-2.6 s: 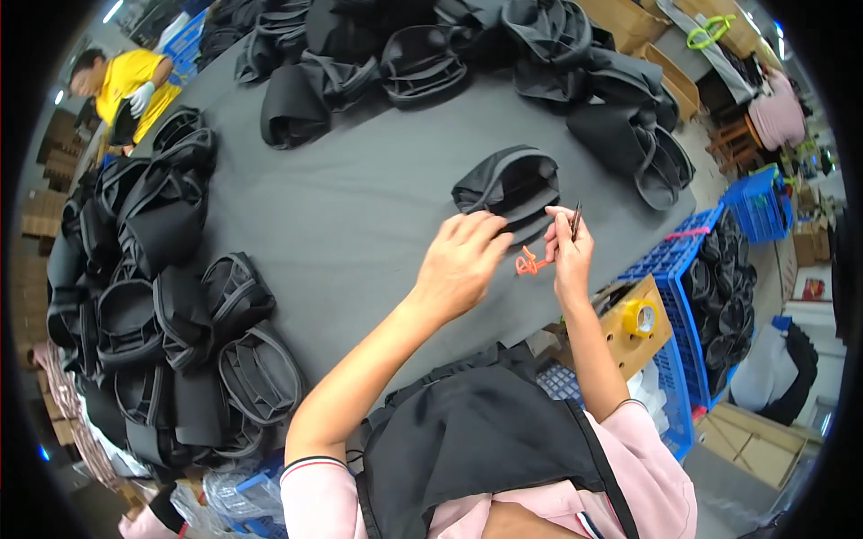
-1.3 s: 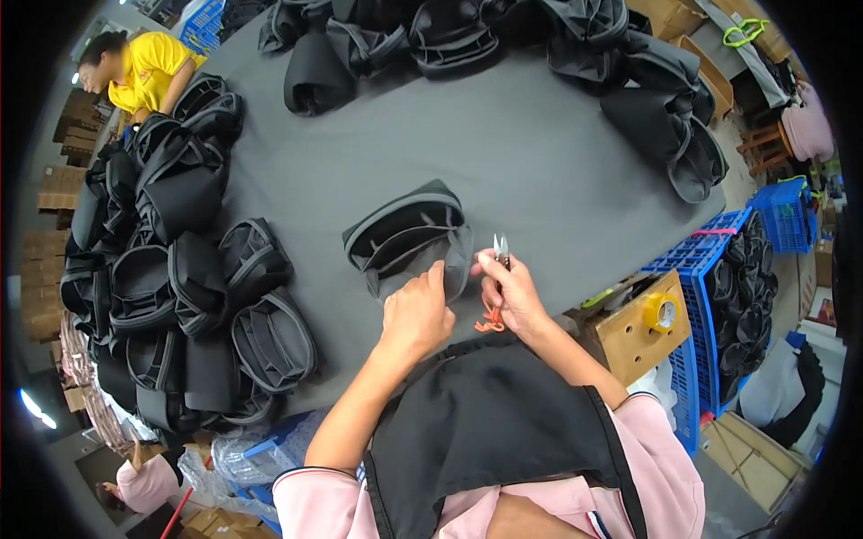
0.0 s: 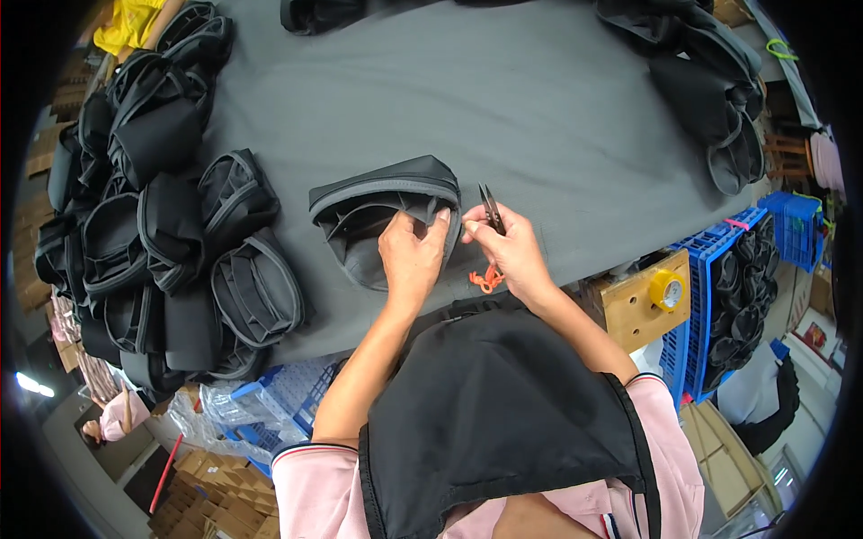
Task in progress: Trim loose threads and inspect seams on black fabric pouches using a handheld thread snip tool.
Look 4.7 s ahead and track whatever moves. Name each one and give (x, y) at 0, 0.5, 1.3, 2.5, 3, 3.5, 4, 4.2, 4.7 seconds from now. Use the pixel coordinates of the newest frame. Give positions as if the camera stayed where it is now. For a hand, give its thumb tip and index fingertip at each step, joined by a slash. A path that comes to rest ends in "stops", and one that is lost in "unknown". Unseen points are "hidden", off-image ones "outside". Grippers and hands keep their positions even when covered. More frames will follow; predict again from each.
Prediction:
black fabric pouch: (383, 220) (386, 220) (383, 211) (401, 192) (398, 227) (399, 245) (400, 245) (397, 245) (397, 258)
thread snips with orange cord: (492, 213) (486, 227) (478, 252) (482, 221) (462, 242) (504, 232) (494, 267) (487, 271) (516, 265)
left hand: (445, 212)/(432, 221) (447, 216)/(433, 226) (445, 200)/(428, 216) (453, 240)/(436, 202) (431, 264)/(423, 250) (465, 287)/(460, 272) (464, 283)/(457, 266) (462, 282)/(455, 268) (459, 282)/(446, 287)
right hand: (471, 224)/(470, 218) (487, 235)/(491, 218) (477, 259)/(479, 240) (460, 237)/(462, 216) (454, 258)/(461, 243) (484, 244)/(488, 228) (492, 276)/(490, 258) (492, 277)/(489, 259) (502, 271)/(501, 251)

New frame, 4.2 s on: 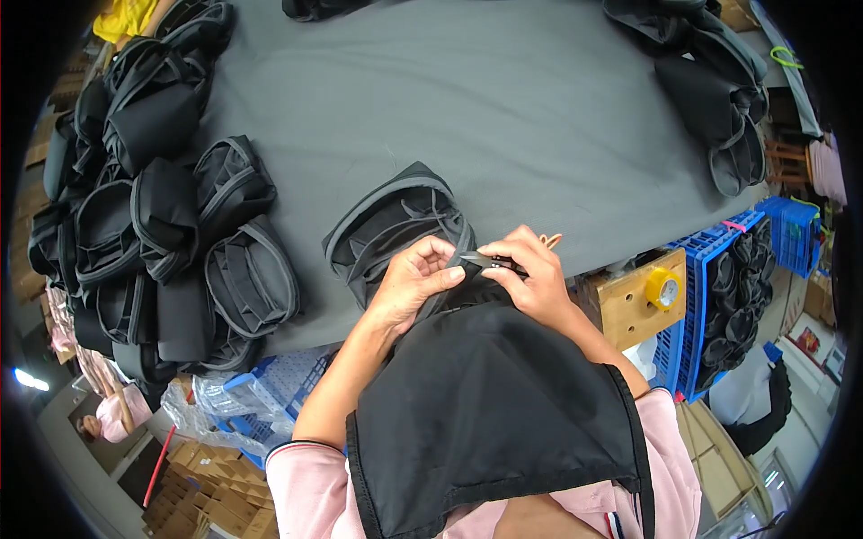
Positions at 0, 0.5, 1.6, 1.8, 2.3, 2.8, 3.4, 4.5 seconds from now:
thread snips with orange cord: (488, 261) (517, 256) (485, 250) (494, 215) (478, 195) (504, 229) (474, 239) (476, 206)
left hand: (462, 272)/(455, 258) (459, 272)/(445, 277) (427, 282)/(441, 256) (396, 213)/(413, 200) (458, 227)/(433, 222) (448, 208)/(427, 203) (448, 207)/(426, 203) (443, 225)/(430, 217)
right hand: (492, 268)/(490, 250) (503, 262)/(502, 243) (474, 257)/(471, 237) (475, 231)/(477, 208) (451, 200)/(461, 188) (482, 236)/(488, 212) (473, 247)/(475, 228) (461, 221)/(464, 216)

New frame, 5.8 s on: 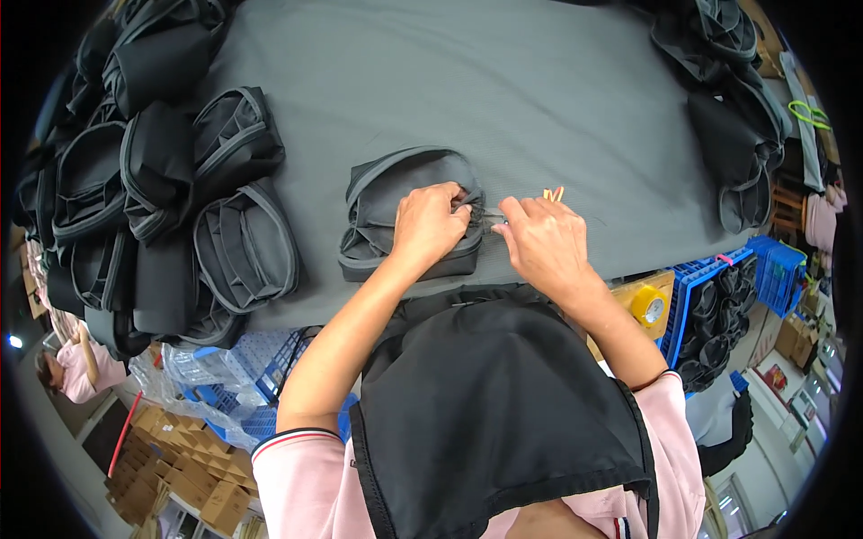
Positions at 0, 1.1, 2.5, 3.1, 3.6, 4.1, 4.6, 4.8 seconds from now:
black fabric pouch: (409, 214) (413, 211) (420, 216) (428, 212) (429, 241) (431, 244) (434, 252) (436, 252)
thread snips with orange cord: (496, 216) (492, 218) (494, 183) (534, 195) (535, 256) (531, 251) (519, 273) (513, 273)
left hand: (469, 208)/(457, 197) (468, 208)/(461, 201) (491, 250)/(472, 219) (504, 236)/(485, 221) (502, 267)/(486, 239) (505, 268)/(487, 243) (473, 222)/(481, 218) (471, 223)/(480, 217)
right hand: (501, 228)/(513, 217) (502, 227)/(510, 216) (471, 204)/(490, 189) (505, 200)/(516, 189) (521, 259)/(537, 236) (527, 256)/(537, 243) (510, 280)/(520, 258) (509, 277)/(518, 260)

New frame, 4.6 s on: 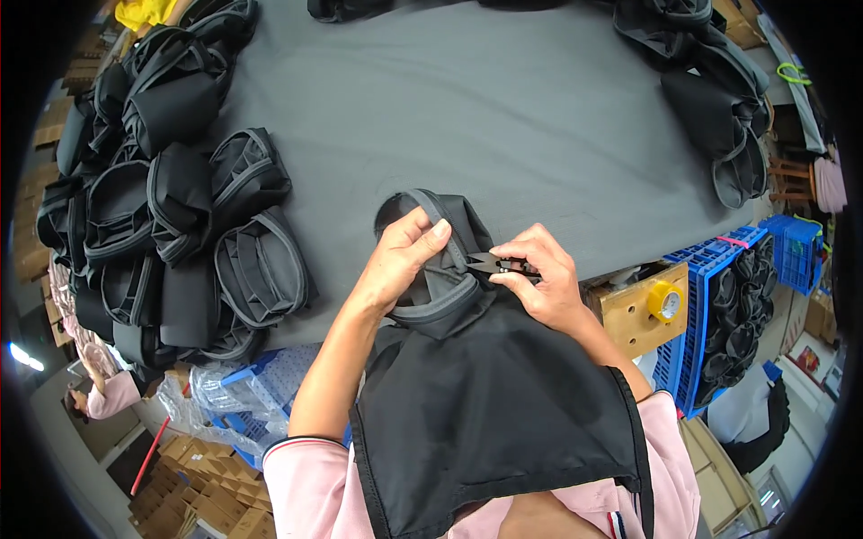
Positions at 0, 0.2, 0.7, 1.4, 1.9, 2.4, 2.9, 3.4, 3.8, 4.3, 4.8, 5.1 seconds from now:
black fabric pouch: (434, 261) (436, 262) (462, 243) (121, 103) (93, 119) stops
black fabric pouch: (700, 110) (700, 110) (700, 110) (700, 110) (700, 110) (699, 112) (632, 110) (526, 146) (491, 143) (451, 163) (419, 186) (418, 187)
thread snips with orange cord: (502, 265) (496, 266) (504, 264) (496, 240) (643, 192) (748, 164) (689, 173) (594, 191) (574, 132) (550, 180) (527, 208) (534, 221)
left hand: (450, 221)/(460, 218) (449, 222)/(460, 218) (450, 206)/(461, 214) (43, 176)/(53, 168) (162, 125)/(158, 110) (472, 167)/(482, 131) (535, 181)/(554, 145) (467, 161)/(487, 146) (443, 141)/(459, 129) (517, 231)/(486, 186) (479, 197)/(461, 205) (473, 197)/(464, 206)
right hand: (495, 274)/(500, 251) (493, 271)/(498, 253) (498, 265)/(500, 253) (489, 254)/(489, 234) (642, 173)/(634, 176) (740, 154)/(744, 157) (612, 143)/(618, 144) (572, 183)/(574, 182) (555, 144)/(556, 111) (526, 178)/(531, 182) (491, 211)/(495, 209) (509, 228)/(514, 212)

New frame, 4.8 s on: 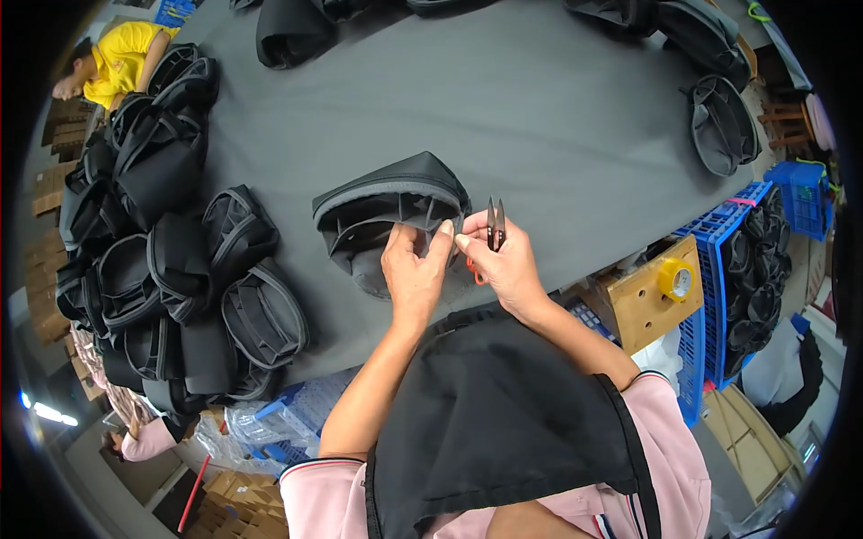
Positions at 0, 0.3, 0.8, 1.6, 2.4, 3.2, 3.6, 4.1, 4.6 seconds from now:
black fabric pouch: (388, 222) (387, 221) (391, 227) (398, 229) (407, 232) (397, 225) (391, 214) stops
thread snips with orange cord: (496, 226) (505, 238) (511, 240) (493, 240) (502, 236) (498, 239) (494, 258) (472, 261) (480, 267)
left hand: (447, 224)/(433, 233) (442, 224)/(437, 233) (454, 232)/(443, 235) (461, 235)/(447, 238) (468, 244)/(453, 245) (460, 230)/(443, 240) (449, 222)/(439, 234) (456, 216)/(442, 236) (459, 213)/(446, 231)
right hand: (460, 236)/(464, 233) (481, 250)/(485, 232) (506, 243)/(505, 225) (504, 248)/(502, 230) (509, 244)/(506, 231) (497, 243)/(497, 229) (491, 264)/(489, 245) (480, 274)/(478, 251) (485, 276)/(483, 256)

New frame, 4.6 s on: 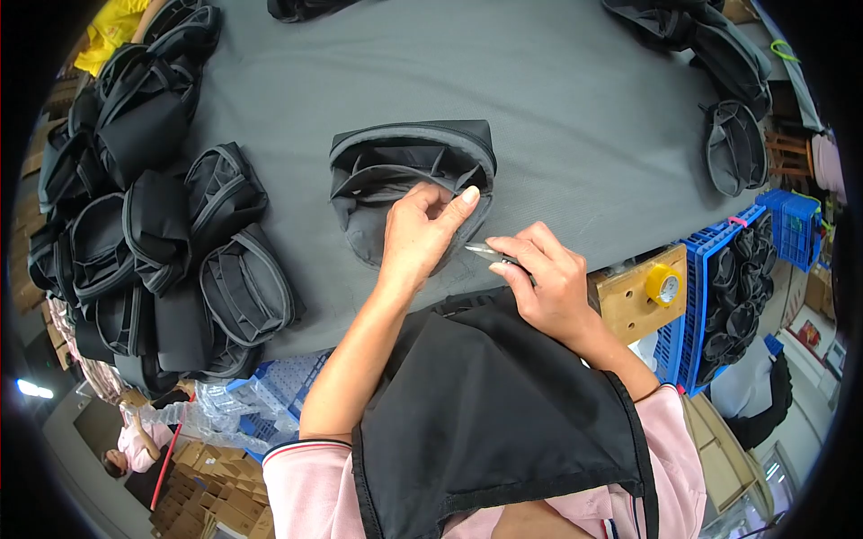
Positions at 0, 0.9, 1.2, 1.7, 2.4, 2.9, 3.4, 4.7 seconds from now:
black fabric pouch: (410, 189) (408, 224) (417, 247) (422, 244) (419, 249) (421, 265) (423, 263) (406, 229)
thread snips with orange cord: (494, 255) (484, 233) (484, 258) (509, 244) (525, 285) (517, 253) (507, 274) (470, 177)
left hand: (475, 195)/(455, 212) (439, 271)/(424, 250) (444, 289)/(439, 269) (465, 311)/(467, 289) (471, 311)/(469, 291) (463, 262)/(451, 311) (468, 270)/(443, 316) (485, 219)/(449, 227)
right hand: (497, 265)/(499, 243) (466, 240)/(460, 229) (481, 265)/(468, 256) (491, 271)/(491, 243) (515, 291)/(514, 272) (524, 268)/(515, 245) (509, 281)/(509, 261) (460, 193)/(465, 191)

